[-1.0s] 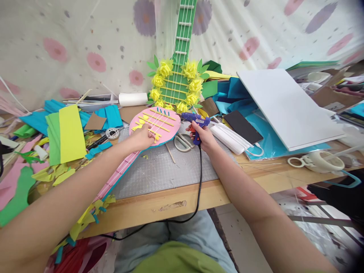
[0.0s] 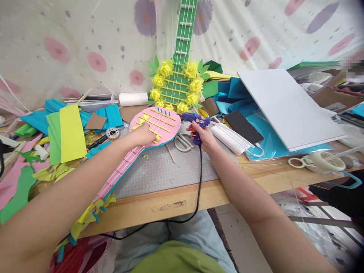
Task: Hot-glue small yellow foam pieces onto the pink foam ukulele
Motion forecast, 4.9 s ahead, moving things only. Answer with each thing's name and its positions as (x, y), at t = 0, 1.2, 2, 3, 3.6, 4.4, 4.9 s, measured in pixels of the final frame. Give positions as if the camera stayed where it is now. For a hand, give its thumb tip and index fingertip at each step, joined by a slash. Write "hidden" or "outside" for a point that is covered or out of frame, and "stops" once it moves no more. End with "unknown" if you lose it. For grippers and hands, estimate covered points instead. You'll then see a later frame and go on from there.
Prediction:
blue hot glue gun: (196, 122) (194, 123) (195, 123) (184, 132) (179, 135) (181, 132) (199, 122)
small yellow foam piece: hidden hidden (136, 125) (150, 135) (152, 135) (153, 135) (148, 133)
right hand: (192, 121)/(190, 127) (189, 123)/(189, 129) (190, 123)/(190, 129) (177, 137)/(181, 140) (174, 141)/(174, 139) (175, 138)/(179, 140) (194, 125)/(199, 129)

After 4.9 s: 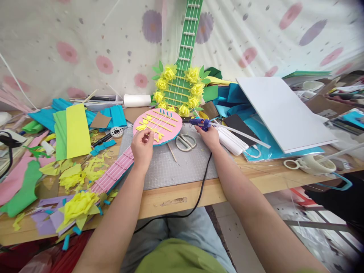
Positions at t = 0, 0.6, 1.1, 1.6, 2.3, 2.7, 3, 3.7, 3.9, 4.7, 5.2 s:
small yellow foam piece: (151, 132) (153, 129) (164, 130) (165, 130) (160, 137) (160, 137) (160, 137) (159, 133) (159, 133) hidden hidden
left hand: (152, 133)/(152, 133) (152, 132)/(149, 128) (167, 132)/(164, 129) (165, 132)/(164, 133) (155, 123)/(152, 117) (149, 130)/(151, 126) (155, 139)/(154, 129) (164, 140)/(158, 131) (164, 140)/(158, 130) (157, 139)/(153, 130) (148, 134)/(145, 125)
right hand: (195, 126)/(199, 130) (193, 142)/(201, 140) (174, 132)/(182, 135) (175, 138)/(174, 131) (167, 136)/(169, 126) (165, 139)/(164, 132) (166, 137)/(161, 133) (164, 137)/(160, 132) (165, 137)/(160, 132) (171, 140)/(163, 137) (172, 141)/(163, 138)

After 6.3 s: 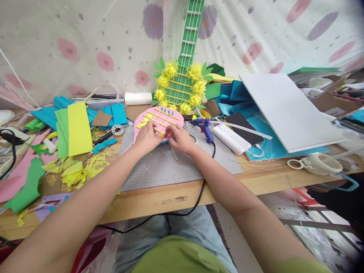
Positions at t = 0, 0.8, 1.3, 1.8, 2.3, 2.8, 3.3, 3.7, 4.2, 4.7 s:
small yellow foam piece: hidden hidden hidden hidden hidden hidden hidden hidden (139, 121) (141, 114)
left hand: (160, 137)/(157, 128) (151, 127)/(150, 122) (142, 125)/(141, 121) (141, 123)/(140, 119) (139, 127)/(137, 123) (138, 125)/(134, 127) (143, 126)/(140, 125) (141, 124)/(140, 125) (138, 122)/(137, 123) (139, 113)/(141, 114)
right hand: (173, 139)/(166, 134) (173, 140)/(165, 130) (173, 141)/(163, 133) (172, 144)/(163, 138) (177, 135)/(174, 129) (183, 127)/(182, 126) (185, 137)/(189, 138) (195, 143)/(204, 145) (199, 135)/(206, 133) (197, 127)/(200, 130)

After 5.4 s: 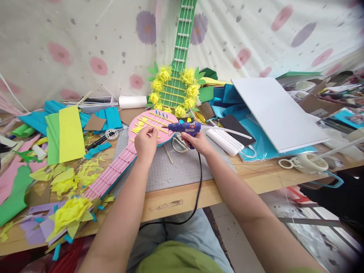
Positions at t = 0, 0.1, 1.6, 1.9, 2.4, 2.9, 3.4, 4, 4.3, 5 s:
blue hot glue gun: (187, 129) (186, 129) (185, 130) (199, 122) (195, 127) stops
small yellow foam piece: (156, 129) (157, 129) (158, 130) (153, 125) (153, 120) (155, 119) (158, 118) (167, 134) (164, 134) (158, 136)
left hand: (155, 129)/(156, 131) (155, 130)/(156, 131) (156, 129)/(157, 132) (152, 125)/(152, 125) (155, 118)/(152, 120) (157, 119)/(154, 120) (160, 120)/(156, 119) (156, 134)/(155, 128) (158, 141)/(157, 132) (154, 140)/(154, 132)
right hand: (181, 133)/(184, 139) (180, 133)/(184, 140) (179, 135)/(185, 140) (192, 125)/(195, 132) (190, 131)/(197, 130) (175, 134)/(180, 135) (157, 119)/(161, 120) (168, 135)/(171, 136) (165, 139)/(166, 136) (162, 138)/(161, 136)

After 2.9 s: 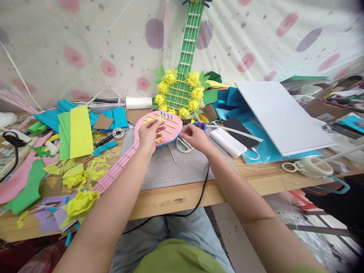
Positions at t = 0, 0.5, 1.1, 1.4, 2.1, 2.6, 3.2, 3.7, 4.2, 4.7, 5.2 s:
small yellow foam piece: (160, 119) (164, 118) (172, 133) (169, 134) (163, 135) (161, 136) stops
left hand: (163, 119)/(160, 120) (165, 120)/(162, 119) (161, 133)/(160, 128) (162, 140)/(162, 132) (159, 139)/(159, 132) (159, 138)/(159, 131) (153, 137)/(153, 130) (153, 136)/(154, 130) (154, 140)/(157, 132) (158, 142)/(160, 133) (157, 142)/(160, 132)
right hand: (179, 134)/(184, 135) (163, 119)/(166, 120) (173, 135)/(176, 136) (169, 138)/(171, 136) (167, 137)/(166, 135) (164, 138)/(163, 137) (165, 140)/(158, 134) (163, 140)/(157, 134) (165, 139)/(157, 131) (164, 139)/(157, 128) (170, 140)/(159, 130)

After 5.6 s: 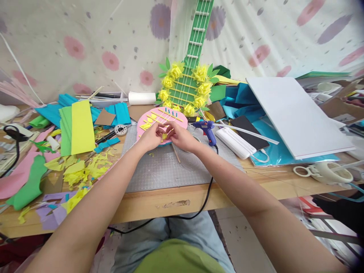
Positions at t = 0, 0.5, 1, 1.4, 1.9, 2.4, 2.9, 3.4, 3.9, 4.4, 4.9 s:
blue hot glue gun: (206, 127) (206, 127) (206, 127) (206, 127) (206, 127) (206, 127) (209, 127) (207, 126) (212, 122) (201, 128) (189, 134)
small yellow foam piece: hidden hidden hidden hidden hidden hidden (144, 120) (145, 117) (151, 119) (157, 131) (162, 134)
left hand: (162, 139)/(165, 129) (163, 141)/(162, 129) (162, 140)/(161, 129) (160, 140)/(160, 129) (137, 120)/(135, 115) (145, 125)/(144, 122) (142, 123)/(143, 120) (147, 120)/(143, 116) (148, 120)/(149, 119) (157, 132)/(153, 123) (159, 135)/(154, 124)
right hand: (175, 138)/(164, 127) (176, 138)/(164, 126) (175, 138)/(165, 126) (175, 138)/(165, 125) (184, 131)/(185, 129) (203, 144)/(201, 141) (206, 135)/(211, 135) (200, 131)/(203, 131) (203, 126)/(205, 128) (191, 132)/(191, 138) (181, 139)/(180, 137)

